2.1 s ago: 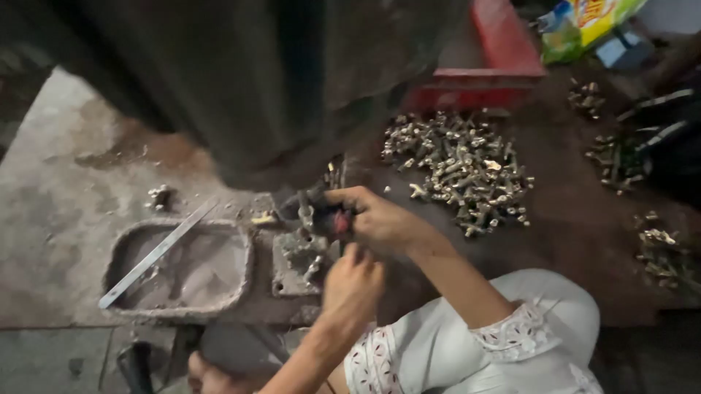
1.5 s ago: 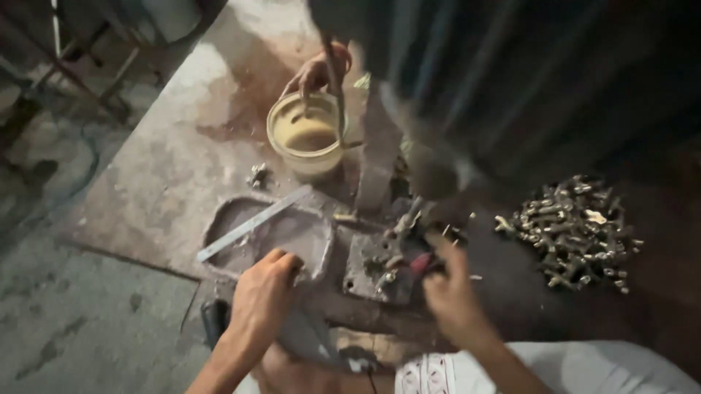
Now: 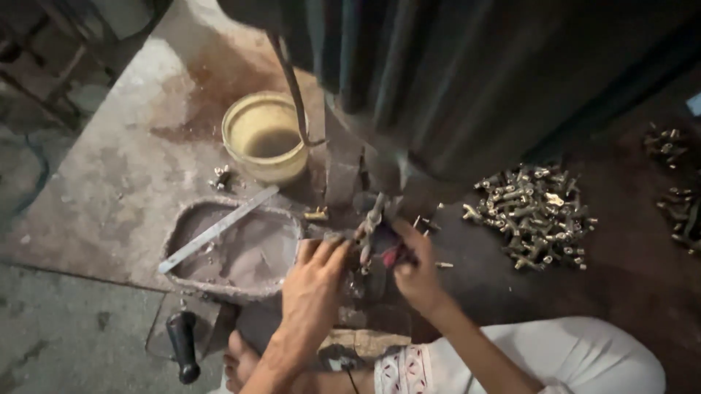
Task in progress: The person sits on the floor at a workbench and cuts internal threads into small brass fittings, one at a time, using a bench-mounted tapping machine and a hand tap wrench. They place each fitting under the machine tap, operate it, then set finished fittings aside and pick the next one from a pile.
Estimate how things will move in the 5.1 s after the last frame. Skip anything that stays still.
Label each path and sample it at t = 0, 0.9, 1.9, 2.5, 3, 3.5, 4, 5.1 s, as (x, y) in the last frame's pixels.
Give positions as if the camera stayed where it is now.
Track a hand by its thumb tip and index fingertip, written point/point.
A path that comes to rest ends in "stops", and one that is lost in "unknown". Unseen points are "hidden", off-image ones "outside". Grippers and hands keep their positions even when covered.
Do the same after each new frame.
black hand tool with red grip: (389, 245) (381, 251) (380, 246) (387, 245) (392, 212) (393, 223) (388, 226) (386, 244)
small brass fitting: (371, 220) (366, 238) hidden hidden hidden hidden hidden hidden
small brass fitting: hidden (351, 244) (365, 217) (366, 213) (366, 211) (369, 219) stops
small brass fitting: hidden hidden hidden hidden (404, 314) (342, 261) stops
left hand: (340, 270)/(347, 248) (347, 272)/(361, 245) (355, 233)/(355, 211) (435, 264)/(437, 251) (409, 319)/(410, 305) (368, 301)/(372, 269) (456, 309)/(449, 306) (342, 299)/(341, 288)
right hand: (394, 260)/(394, 229) (396, 273)/(393, 240) (383, 268)/(386, 236) (403, 251)/(404, 225) (415, 226)/(384, 197) (407, 236)/(370, 211) (413, 243)/(392, 207) (400, 260)/(407, 229)

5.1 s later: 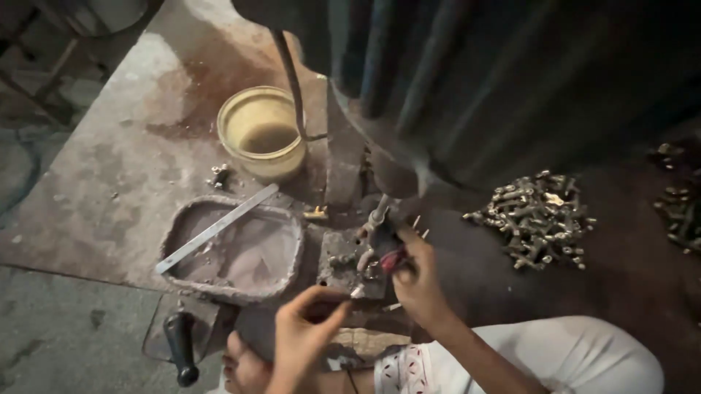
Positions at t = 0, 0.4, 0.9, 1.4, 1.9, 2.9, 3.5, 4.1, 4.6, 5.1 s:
black hand tool with red grip: (388, 250) (391, 253) (378, 255) (381, 259) (392, 273) (408, 247) (390, 339) (382, 264) (384, 251) (362, 258)
small brass fitting: (373, 221) (376, 227) (367, 229) (368, 232) (371, 263) (389, 221) hidden hidden hidden hidden
small brass fitting: (341, 263) (341, 263) (335, 265) (321, 286) (345, 271) (374, 233) (356, 309) (360, 250) (349, 238) (340, 229)
left hand: (345, 306)/(344, 294) (372, 302)/(364, 293) (342, 270)/(347, 252) (332, 291)/(322, 267) (341, 278)/(351, 258) (360, 260)/(325, 239) (350, 315)/(350, 302) (367, 274)/(363, 245) (375, 324)/(388, 298) (477, 258)/(470, 243)
right hand: (401, 266)/(409, 236) (398, 265)/(393, 239) (395, 273)/(399, 252) (393, 273)/(399, 246) (411, 280)/(402, 247) (400, 262)/(411, 225) (408, 352)/(394, 320) (399, 290)/(392, 249) (404, 267)/(403, 234) (382, 275)/(383, 228)

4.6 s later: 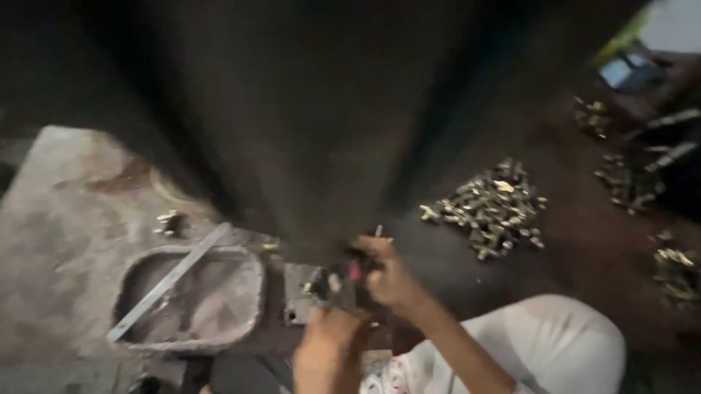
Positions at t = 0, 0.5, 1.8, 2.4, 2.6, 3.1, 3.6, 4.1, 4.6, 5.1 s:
black hand tool with red grip: (353, 265) (329, 277) (328, 255) (322, 245) (320, 249) (312, 250) (321, 247) (317, 254) (318, 253) (325, 251)
small brass fitting: (315, 259) (313, 249) (331, 242) (343, 236) (340, 240) (333, 243) (342, 241) (338, 246) stops
small brass fitting: hidden (435, 244) (316, 283) (316, 283) (316, 283) (316, 283) (316, 283) (306, 295) (294, 308) (291, 268)
left hand: (352, 340)/(360, 312) (443, 255)/(434, 242) (411, 303)/(416, 285) (227, 337)/(234, 315) (238, 335)/(239, 323) (298, 342)/(295, 328) (325, 323)/(316, 314) (317, 300)/(318, 268) (295, 321)/(284, 296) (279, 292)/(271, 270)
right hand: (375, 277)/(368, 245) (351, 290)/(346, 243) (326, 241)/(327, 245) (331, 247)/(334, 245) (328, 253)/(328, 251) (323, 255)/(319, 247) (326, 255)/(328, 247) (318, 261)/(324, 256) (324, 257)/(328, 258) (326, 260)/(318, 247)

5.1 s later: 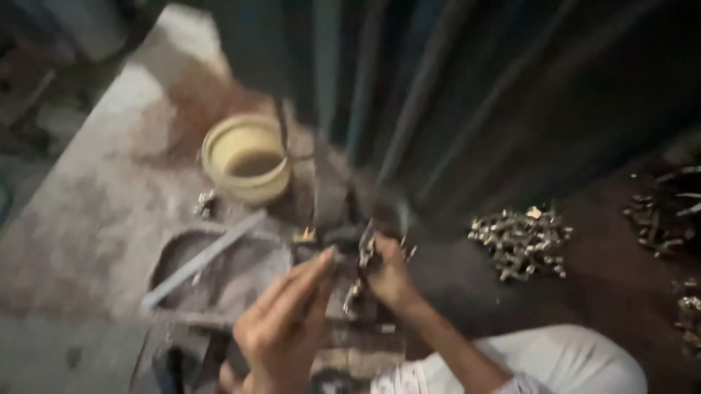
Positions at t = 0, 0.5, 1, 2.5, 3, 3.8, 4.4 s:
black hand tool with red grip: (356, 250) (365, 277) (369, 301) (374, 271) (379, 250) (379, 245) (387, 270)
small brass fitting: (367, 250) (379, 262) (275, 197) hidden hidden hidden hidden
small brass fitting: (333, 257) (339, 261) hidden (347, 255) (350, 249) (352, 237) (374, 239)
small brass fitting: hidden hidden hidden hidden (414, 354) (344, 284) (344, 284)
left hand: (325, 276)/(322, 254) (324, 290)/(329, 281) (270, 224)/(261, 190) (471, 220)/(471, 213) (402, 353)/(407, 345) (430, 300)/(437, 288) (259, 319)/(263, 306)
right hand: (356, 258)/(350, 245) (371, 267)/(368, 266) (400, 334)/(381, 306) (392, 285)/(380, 244) (400, 258)/(375, 228) (414, 262)/(383, 228) (401, 289)/(401, 259)

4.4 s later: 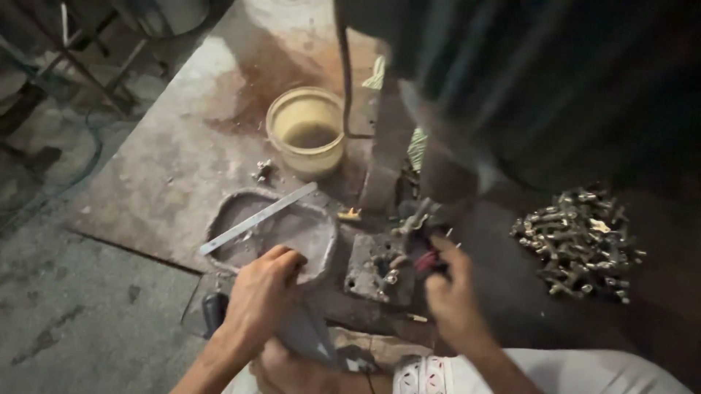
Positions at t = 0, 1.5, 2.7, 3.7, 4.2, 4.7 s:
black hand tool with red grip: (424, 252) (423, 245) (418, 276) (418, 257) (408, 245) (406, 238)
small brass fitting: (414, 220) (408, 221) (401, 258) hidden hidden hidden
small brass fitting: (379, 263) (375, 257) (392, 258) (412, 228) (384, 229) (383, 215)
left hand: (296, 275)/(301, 264) (379, 268)/(379, 249) (381, 284)/(397, 260) (403, 251)/(404, 221) (447, 336)/(468, 316) (505, 266)/(544, 255)
right hand: (436, 273)/(440, 243) (436, 273)/(439, 236) (429, 294)/(427, 258) (424, 289)/(426, 253) (430, 266)/(430, 232) (425, 255)/(423, 222)

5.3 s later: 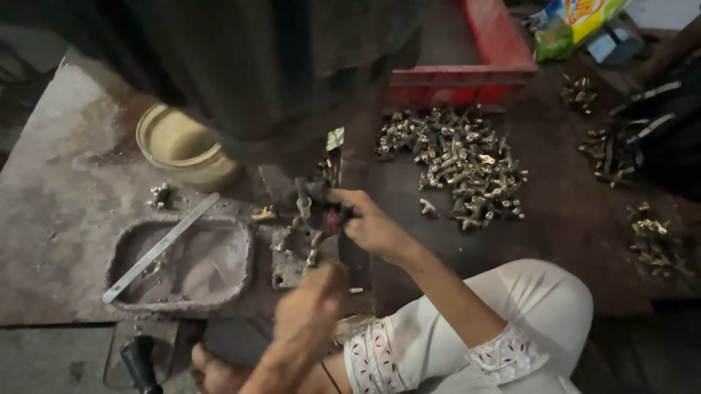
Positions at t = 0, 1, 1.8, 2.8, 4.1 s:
black hand tool with red grip: (326, 214) (349, 231) (345, 232) (338, 237) (350, 248)
small brass fitting: (302, 204) (337, 203) (330, 206) (324, 213) (333, 233)
small brass fitting: (285, 241) (285, 241) (285, 241) (271, 267) (295, 248)
left hand: (335, 289)/(339, 276) (222, 293)/(229, 280) (300, 290)/(288, 285) (269, 275)/(258, 254) (284, 260)/(284, 250)
right hand: (347, 225)/(333, 195) (360, 252)/(361, 221) (360, 251)/(359, 221) (355, 255)/(351, 226) (364, 264)/(362, 235)

